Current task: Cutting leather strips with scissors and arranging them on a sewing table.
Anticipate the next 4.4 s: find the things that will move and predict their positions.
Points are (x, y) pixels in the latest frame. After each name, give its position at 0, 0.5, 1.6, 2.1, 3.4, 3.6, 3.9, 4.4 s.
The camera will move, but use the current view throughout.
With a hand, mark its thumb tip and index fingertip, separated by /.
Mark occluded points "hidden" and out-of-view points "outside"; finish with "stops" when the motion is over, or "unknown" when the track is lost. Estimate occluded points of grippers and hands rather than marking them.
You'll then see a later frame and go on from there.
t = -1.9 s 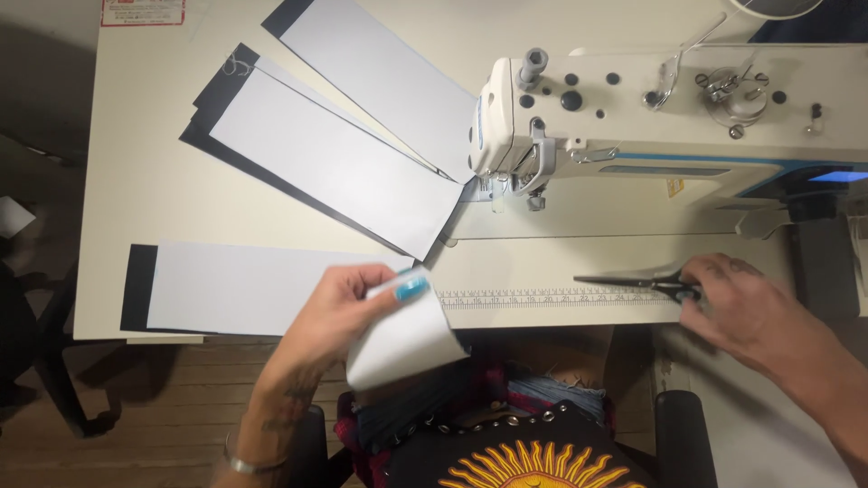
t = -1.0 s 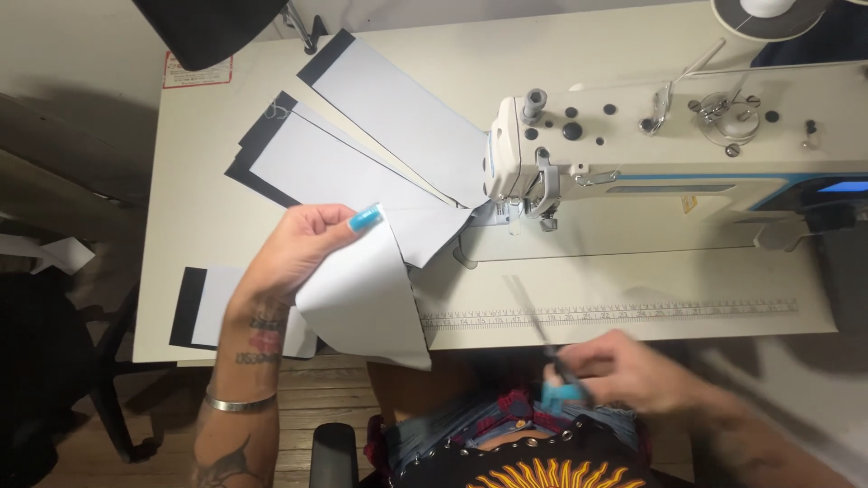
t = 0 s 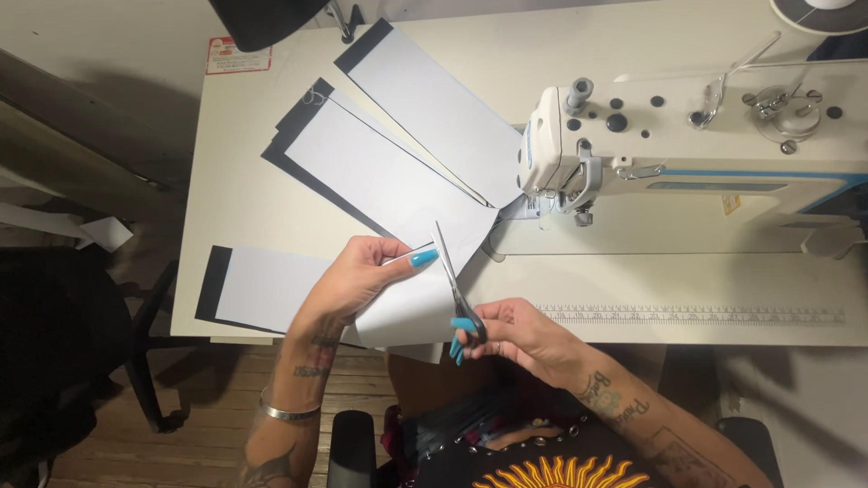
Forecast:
black-handled scissors: (456, 291) (457, 283) (419, 322) (389, 298) (425, 374) (419, 377) (408, 376) (476, 393)
white-backed black leather strip: (407, 309) (409, 307) (365, 394) (405, 355) (393, 365) (392, 366) (401, 374) (329, 415)
left hand: (421, 258)/(418, 268) (428, 262)/(424, 272) (419, 407)/(431, 413) (410, 385)/(465, 352) (384, 385)/(382, 371) (386, 384)/(383, 373) (386, 388)/(384, 376) (318, 437)/(293, 425)
right hand: (467, 327)/(463, 343) (464, 318)/(465, 331) (447, 342)/(430, 341) (416, 329)/(395, 333) (444, 389)/(471, 395) (433, 392)/(464, 395) (423, 392)/(452, 398) (499, 435)/(505, 417)

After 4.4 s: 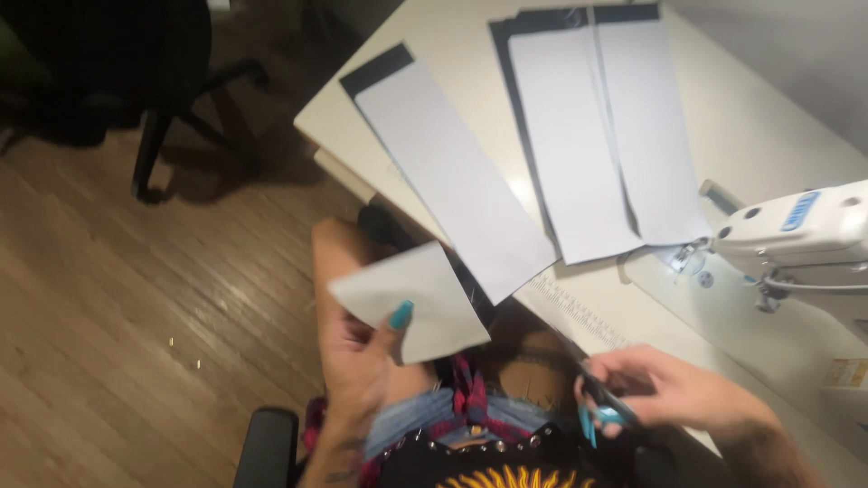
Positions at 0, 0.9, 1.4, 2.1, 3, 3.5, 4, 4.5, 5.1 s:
black-handled scissors: (589, 375) (661, 407) (603, 346) (567, 304) (555, 292) (615, 348) (652, 385) (636, 359) (626, 372)
white-backed black leather strip: (418, 298) (505, 4) (426, 63) stops
white-backed black leather strip: (450, 176) (450, 176) (450, 162) (432, 190) (435, 183) (436, 102) (471, 76) (510, 46) (510, 46)
white-backed black leather strip: (566, 142) (566, 142) (566, 142) (566, 142) (566, 142) (566, 142) (566, 142) (544, 169) (528, 187)
left hand: (404, 310)/(380, 284) (447, 21)/outside (529, 285)/(545, 265) (481, 311)/(504, 302) (484, 302)/(501, 294) outside unknown
right hand: (596, 424)/(603, 412) (646, 457)/(632, 452) (622, 378)/(626, 390) (595, 329)/(585, 357) (572, 328)/(567, 349) (614, 392)/(596, 395) (647, 430)/(614, 422) (643, 402)/(621, 406) (638, 426)/(625, 435)

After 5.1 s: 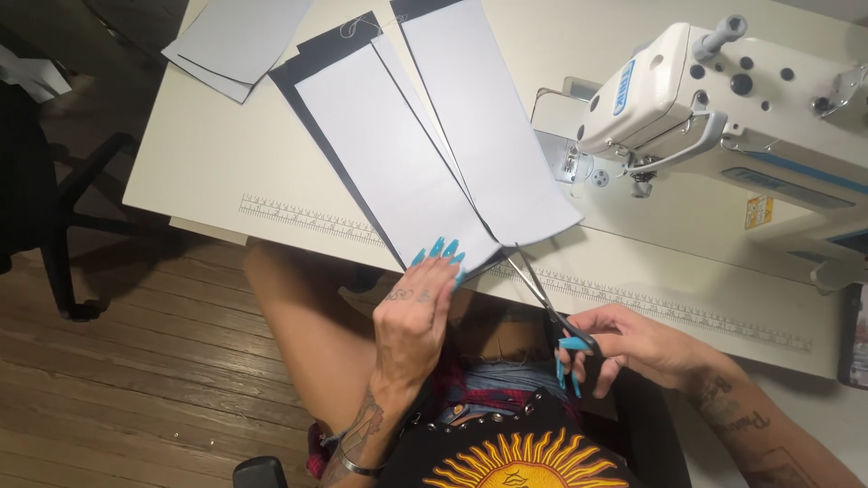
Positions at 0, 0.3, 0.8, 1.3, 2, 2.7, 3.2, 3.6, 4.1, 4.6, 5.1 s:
black-handled scissors: (548, 306) (551, 305) (535, 292) (523, 281) (519, 280) (558, 295) (517, 336) (515, 335) (462, 382) (439, 342) (442, 347)
white-backed black leather strip: (387, 163) (383, 152) (383, 153) (371, 154) (375, 159) (377, 163) (368, 205) (356, 210) (357, 211) (341, 220) (339, 219)
left hand: (454, 283)/(456, 261) (443, 275)/(452, 257) (469, 292)/(461, 269) (463, 285)/(457, 269) (461, 289)/(455, 271) (449, 279)/(450, 251) (353, 333)/(344, 317) (374, 325)/(347, 312) (382, 328)/(361, 304) (383, 330)/(368, 325) (389, 326)/(376, 319)
right hand: (572, 356)/(566, 367) (572, 357)/(567, 369) (555, 329)/(556, 342) (542, 315)/(546, 328) (535, 317)/(543, 327) (575, 348)/(570, 354) (526, 363)/(536, 378) (530, 368)/(521, 381) (479, 416)/(469, 433) (447, 383)/(448, 390) (448, 385)/(447, 393)

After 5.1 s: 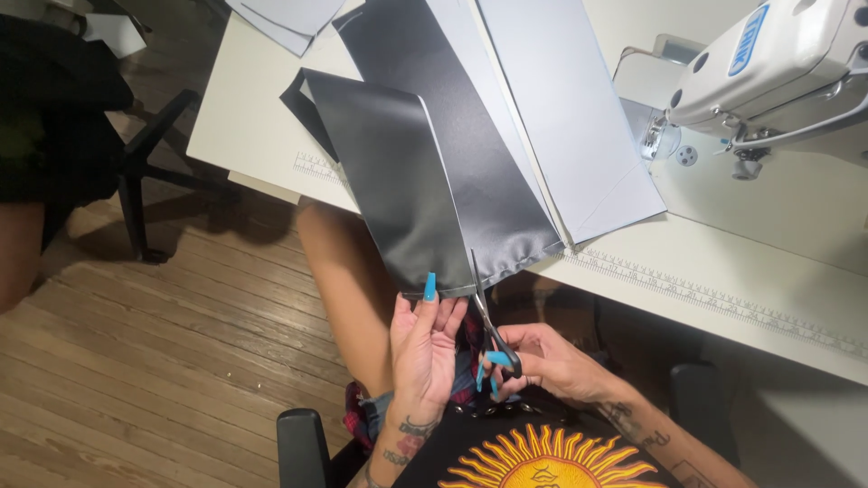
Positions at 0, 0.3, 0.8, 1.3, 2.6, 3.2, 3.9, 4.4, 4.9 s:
black-handled scissors: (487, 321) (483, 313) (485, 307) (486, 309) (545, 331) (590, 340) (599, 331) (561, 311) (564, 299)
white-backed black leather strip: (391, 179) (385, 179) (382, 182) (379, 184) hidden outside outside stops
white-backed black leather strip: (464, 142) (464, 142) (464, 142) (464, 142) (464, 142) (464, 142) (468, 107) (493, 94) (507, 90)
right hand: (491, 361)/(488, 369) (491, 355)/(488, 360) (495, 347)/(483, 354) (492, 349)/(479, 355) (541, 382)/(528, 372) (590, 389)/(573, 391) (615, 385)/(591, 386) (571, 347)/(554, 377) (583, 340)/(542, 353)

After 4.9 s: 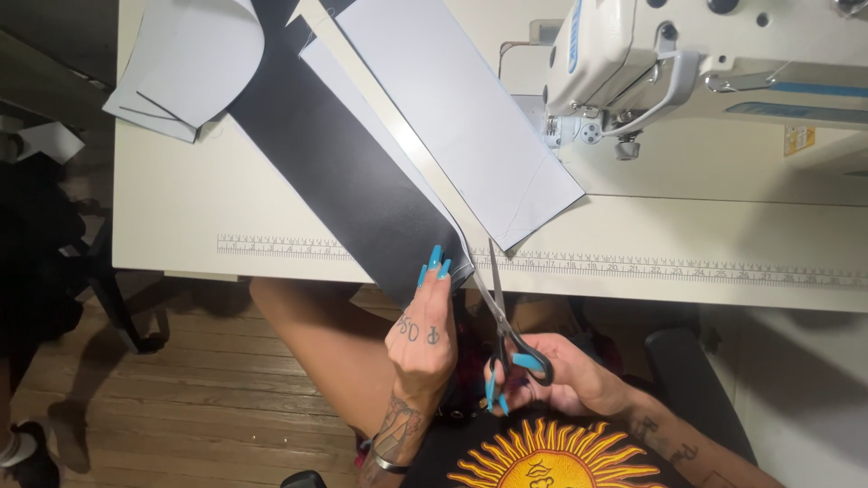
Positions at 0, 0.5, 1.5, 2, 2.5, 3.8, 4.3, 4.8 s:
black-handled scissors: (503, 323) (488, 295) (504, 307) (521, 325) (535, 326) (524, 367) (526, 367) (573, 387)
white-backed black leather strip: (346, 169) (351, 164) (348, 162) (287, 80) outside (294, 83) stops
white-backed black leather strip: (366, 125) (366, 125) (366, 125) (366, 125) (366, 125) (333, 335) (263, 187) (195, 45)
left hand: (441, 291)/(444, 278) (443, 304)/(449, 282) (414, 285)/(413, 264) unknown
right hand: (525, 366)/(497, 380) (511, 338)/(481, 343) (527, 360)/(495, 357) (539, 368)/(517, 381) (550, 374)/(517, 379) (541, 418)/(528, 421) (551, 427)/(529, 424) (589, 439)/(570, 439)

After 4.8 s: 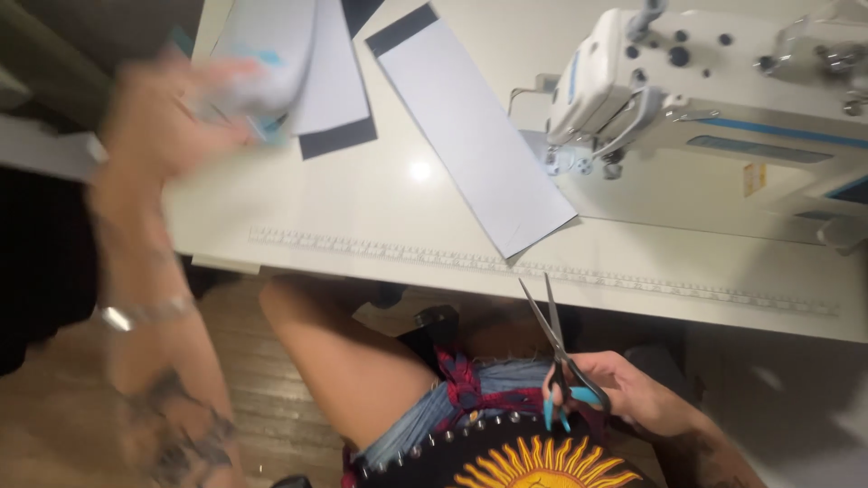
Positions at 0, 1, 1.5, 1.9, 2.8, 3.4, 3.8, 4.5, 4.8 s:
black-handled scissors: (560, 354) (636, 324) (498, 350) (369, 322) (533, 221) (368, 138) (277, 112) (284, 114) (284, 114)
white-backed black leather strip: (271, 54) (237, 93) stops
white-backed black leather strip: (472, 136) (441, 232) (337, 468) (153, 400) (268, 223) (307, 317) (243, 339) (261, 365) outside
left hand: (250, 118)/(255, 59) (419, 328)/(431, 319) outside outside (137, 196)/(165, 144) (189, 331)/(200, 317) (190, 438)/(195, 424) outside outside
right hand: (573, 393)/(557, 406) (635, 349)/(622, 383) (490, 405)/(465, 379) (355, 395)/(345, 340) (496, 258)/(512, 240) (369, 178)/(388, 164) (273, 159)/(274, 140) (251, 428)/(252, 394) outside

